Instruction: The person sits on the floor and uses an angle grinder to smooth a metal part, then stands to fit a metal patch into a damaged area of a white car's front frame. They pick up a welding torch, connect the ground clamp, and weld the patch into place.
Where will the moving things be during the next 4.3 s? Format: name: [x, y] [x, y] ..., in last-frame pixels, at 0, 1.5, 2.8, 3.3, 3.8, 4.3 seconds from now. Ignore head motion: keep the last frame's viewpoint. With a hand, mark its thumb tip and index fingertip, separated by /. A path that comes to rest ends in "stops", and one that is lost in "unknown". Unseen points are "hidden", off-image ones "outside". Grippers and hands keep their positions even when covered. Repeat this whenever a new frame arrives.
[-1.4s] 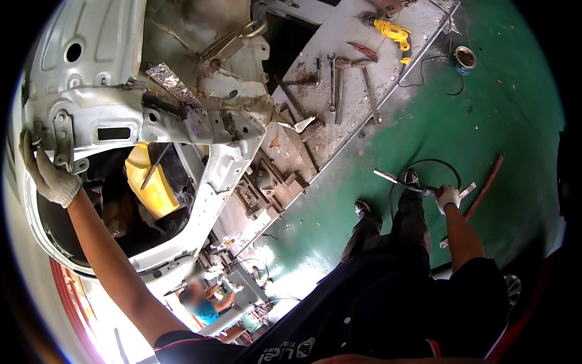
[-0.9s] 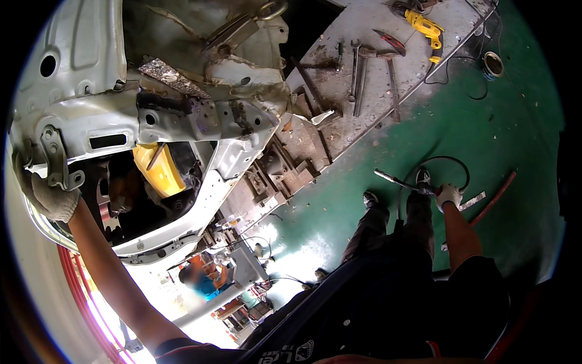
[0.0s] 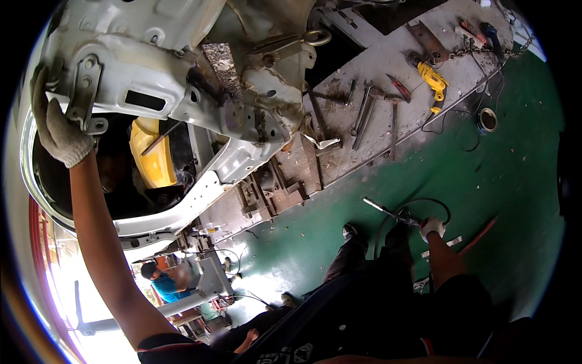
black welding torch with cable: [393, 214] [343, 204] [250, 129] [255, 115] [261, 117] [266, 116]
left hand: [54, 103]/[46, 68] [179, 50]/[201, 22] [230, 39]/[234, 27] [240, 28]/[241, 13] [248, 24]/[249, 10] [255, 25]/outside
right hand: [423, 228]/[428, 222] [371, 239]/[377, 230] [257, 183]/[268, 168] [258, 174]/[270, 160] [262, 179]/[276, 170] [265, 174]/[276, 169]

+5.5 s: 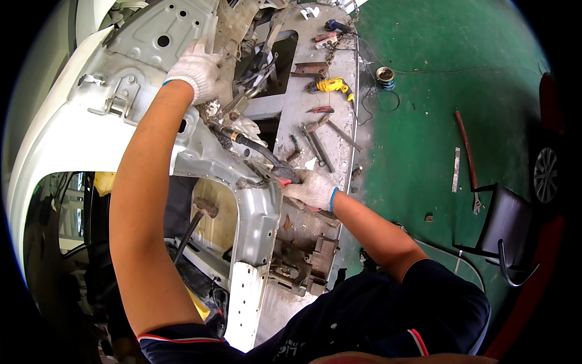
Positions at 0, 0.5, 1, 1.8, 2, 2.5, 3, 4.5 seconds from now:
black welding torch with cable: [256, 147] [255, 149] [255, 170] [311, 162] [322, 160] [351, 157] [417, 155] [439, 188]
left hand: [221, 76]/[215, 71] [219, 79]/[212, 73] [210, 99]/[205, 86] [235, 53]/[236, 43] [237, 51]/[238, 45] [244, 82]/[242, 72] [346, 233]/[349, 234] [450, 298]/[451, 295]
right hand: [283, 192]/[290, 190] [282, 194]/[288, 192] [279, 203]/[283, 203] [303, 162]/[305, 162] [309, 164]/[309, 164] [378, 184]/[376, 178] [437, 189]/[439, 180] [465, 177]/[460, 170]

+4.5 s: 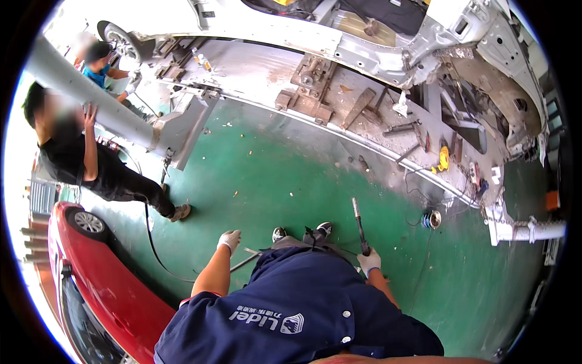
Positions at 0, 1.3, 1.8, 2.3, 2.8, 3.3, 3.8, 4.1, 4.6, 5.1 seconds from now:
black welding torch with cable: [360, 228] [356, 251] [372, 257] [364, 249] [369, 244] [359, 235] [373, 242] [396, 197] [415, 124] [425, 89]
left hand: [243, 231]/[244, 233] [252, 254]/[253, 257] [261, 252]/[257, 249] [263, 246]/[260, 248] [254, 245]/[253, 248] [249, 204]/[249, 208] [176, 151]/[163, 155] [231, 154]/[230, 156] [444, 31]/[450, 30] [477, 60]/[479, 63]
right hand: [363, 256]/[368, 254] [357, 275]/[363, 271] [362, 280]/[364, 278] [360, 275]/[363, 271] [361, 266]/[364, 266] [350, 260]/[358, 258] [356, 263]/[360, 265] [382, 220]/[385, 224] [403, 150]/[404, 153] [404, 105]/[408, 112]

